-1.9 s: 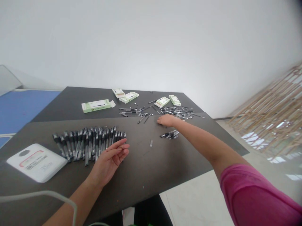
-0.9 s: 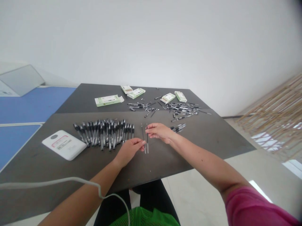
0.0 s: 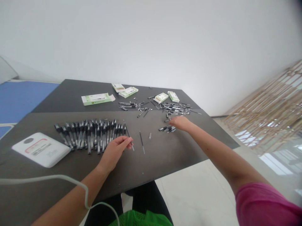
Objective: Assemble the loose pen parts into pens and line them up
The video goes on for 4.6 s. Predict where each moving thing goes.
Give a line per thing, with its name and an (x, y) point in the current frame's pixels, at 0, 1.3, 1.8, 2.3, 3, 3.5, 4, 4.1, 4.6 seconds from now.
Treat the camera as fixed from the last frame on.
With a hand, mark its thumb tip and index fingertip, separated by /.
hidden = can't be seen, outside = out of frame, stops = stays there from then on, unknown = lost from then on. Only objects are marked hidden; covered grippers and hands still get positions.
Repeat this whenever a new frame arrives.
clear pen barrel with black grip: (166, 128) hidden (171, 127) (167, 120) (137, 161) (141, 151) (165, 153) (167, 153) (178, 145)
thin black ink refill: (129, 136) (123, 136) (126, 138) (126, 140) (130, 146) hidden hidden hidden hidden
left hand: (131, 139)/(132, 144) (124, 134)/(126, 137) (124, 134)/(126, 137) (123, 135)/(125, 137) (125, 137)/(128, 139) (133, 143)/(138, 140) (136, 126)/(137, 124) (135, 121)/(137, 120) (138, 110)/(139, 110)
right hand: (171, 125)/(170, 126) (160, 127)/(160, 126) (174, 127)/(173, 128) (167, 126)/(166, 126) (137, 160)/(136, 160) (142, 157)/(141, 157) (164, 155)/(164, 155) (166, 155)/(166, 154) (176, 147)/(176, 146)

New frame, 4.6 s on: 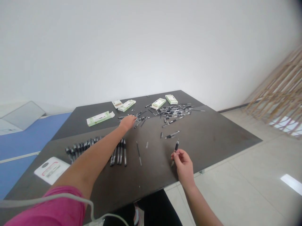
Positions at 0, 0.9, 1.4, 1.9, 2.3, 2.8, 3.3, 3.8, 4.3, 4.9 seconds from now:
clear pen barrel with black grip: (176, 151) (161, 156) (148, 168) (143, 179) (141, 178) (142, 182) (142, 184) (145, 188) (149, 184) (177, 161)
small silver pen tip: hidden (150, 141) (144, 156) (143, 160) (141, 159) (141, 163) (143, 163) (145, 164) (147, 165) (175, 148)
left hand: (135, 121)/(137, 120) (150, 141)/(150, 142) (145, 157)/(145, 158) (143, 162)/(146, 164) (142, 162)/(145, 165) (142, 165)/(145, 167) (143, 165)/(146, 169) (146, 166)/(149, 171) (149, 166)/(151, 172) (163, 134)/(160, 135)
right hand: (174, 153)/(175, 153) (164, 164)/(162, 164) (153, 172)/(150, 171) (148, 174)/(143, 180) (145, 177)/(143, 176) (146, 178)/(142, 179) (146, 178)/(141, 183) (149, 178)/(145, 181) (151, 176)/(146, 182) (177, 157)/(171, 159)

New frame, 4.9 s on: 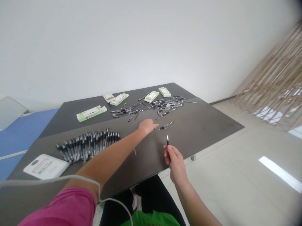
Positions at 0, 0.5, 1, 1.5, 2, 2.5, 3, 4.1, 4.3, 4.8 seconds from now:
clear pen barrel with black grip: (168, 148) (163, 148) (150, 156) (146, 156) (128, 146) (122, 151) stops
clear pen barrel with black grip: (166, 126) (166, 126) (166, 126) (166, 126) (166, 126) (166, 126) (166, 125) (157, 143) (152, 151) (145, 165)
thin black ink refill: (135, 151) (135, 151) (135, 151) (135, 151) (135, 151) (135, 151) (135, 151) (128, 145) (125, 141) (116, 152)
small silver pen tip: (168, 137) (161, 141) (147, 149) hidden hidden hidden hidden hidden hidden hidden
clear pen cap with black clip: (152, 128) (150, 129) (142, 144) (143, 146) (128, 139) (124, 137) stops
left hand: (157, 126)/(154, 127) (150, 128)/(152, 127) (144, 146)/(147, 146) (145, 150)/(148, 148) (101, 146)/(104, 141) (107, 143)/(111, 139) (109, 146)/(113, 142) (135, 137)/(135, 139) (131, 131)/(133, 136) (127, 134)/(128, 140)
right hand: (169, 145)/(164, 148) (163, 151)/(159, 154) (152, 158)/(148, 157) (147, 157)/(143, 158) (132, 152)/(127, 149) (147, 140)/(146, 138) (171, 125)/(170, 127) (156, 151)/(155, 150) (154, 162)/(152, 162) (150, 174)/(149, 178)

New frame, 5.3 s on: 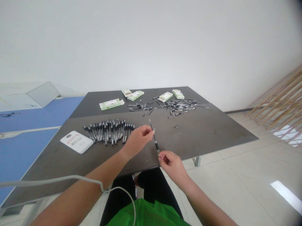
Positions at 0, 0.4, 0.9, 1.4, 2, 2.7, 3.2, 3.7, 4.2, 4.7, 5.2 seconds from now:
clear pen barrel with black grip: (158, 151) (169, 139) (172, 134) (172, 135) (169, 137) (156, 160) (154, 158) (152, 163) (152, 161) (179, 149) (191, 149)
small silver pen tip: hidden hidden hidden hidden (153, 123) (143, 152) (143, 155) (143, 152) (146, 151) (179, 139) (192, 139)
left hand: (154, 133)/(153, 138) (146, 124)/(147, 120) (153, 106)/(154, 105) (157, 107)/(156, 108) (154, 123)/(153, 123) (144, 154)/(141, 152) (144, 157)/(142, 156) (145, 156)/(146, 156) (147, 153)/(148, 153) (162, 130)/(163, 126) (183, 121)/(182, 120)
right hand: (162, 159)/(160, 161) (169, 146)/(167, 147) (170, 139)/(168, 140) (170, 140)/(169, 142) (169, 144)/(167, 144) (160, 166)/(155, 164) (161, 164)/(155, 161) (156, 168)/(152, 168) (154, 168)/(151, 168) (182, 153)/(175, 153) (193, 152)/(187, 151)

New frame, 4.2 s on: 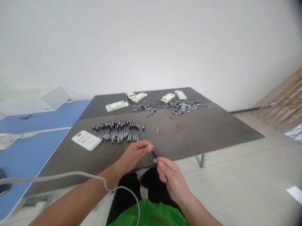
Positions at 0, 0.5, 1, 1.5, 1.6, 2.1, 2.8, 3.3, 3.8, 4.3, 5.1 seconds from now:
clear pen barrel with black grip: (143, 132) (143, 132) (143, 132) (143, 132) (143, 132) (143, 132) (143, 132) (132, 135) (134, 132) stops
clear pen barrel with black grip: (156, 157) (185, 144) (197, 143) (178, 142) (175, 143) (169, 142) (148, 135) (134, 135) (136, 132) stops
small silver pen tip: (150, 147) (182, 136) (195, 136) (172, 136) (169, 138) hidden hidden hidden hidden hidden hidden
clear pen cap with black clip: (143, 127) (143, 127) (143, 127) (143, 127) (143, 127) (143, 127) (143, 127) (136, 128) stops
clear pen cap with black clip: (179, 126) (179, 126) (174, 127) (167, 129) (165, 131) (163, 136) (147, 129) (138, 128) stops
clear pen barrel with black grip: hidden hidden hidden hidden hidden hidden hidden hidden hidden (151, 110) (156, 119)
left hand: (152, 148)/(153, 149) (165, 128)/(166, 125) (186, 120)/(185, 119) (169, 129)/(169, 128) (167, 132)/(167, 131) (167, 138)/(167, 136) (132, 135)/(134, 132) (131, 131)/(135, 128) (130, 134)/(134, 128) unknown
right hand: (158, 162)/(155, 162) (185, 149)/(178, 149) (196, 148)/(191, 148) (178, 150)/(173, 148) (175, 151)/(171, 149) (169, 149)/(164, 148) (149, 139)/(149, 134) (140, 135)/(139, 131) (154, 110)/(152, 105) (155, 114)/(153, 113) (153, 109)/(154, 109)

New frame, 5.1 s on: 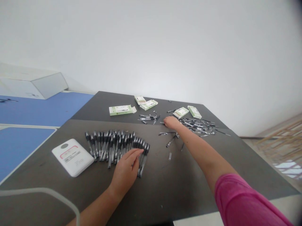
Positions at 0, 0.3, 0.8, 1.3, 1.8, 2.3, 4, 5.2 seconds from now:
clear pen barrel with black grip: (172, 141) (172, 141) (171, 141) (185, 148) (237, 190) (258, 209) outside outside
thin black ink refill: (183, 146) (183, 146) (183, 146) (183, 146) (179, 155) (185, 151) (198, 216) (203, 224)
thin black ink refill: (163, 123) (175, 128) (178, 132) (183, 137) (188, 143) stops
left hand: (137, 157)/(143, 151) (138, 157)/(144, 151) (140, 157)/(145, 152) (141, 157)/(145, 151) (177, 153)/(172, 152) (179, 158)/(174, 157) (163, 208)/(155, 208) (164, 213)/(159, 213)
right hand: (163, 123)/(164, 122) (174, 126)/(173, 127) (176, 140)/(174, 140) (179, 146)/(177, 145) (221, 177)/(216, 172) (233, 189)/(226, 183) (254, 225)/(244, 221) (256, 215)/(241, 211)

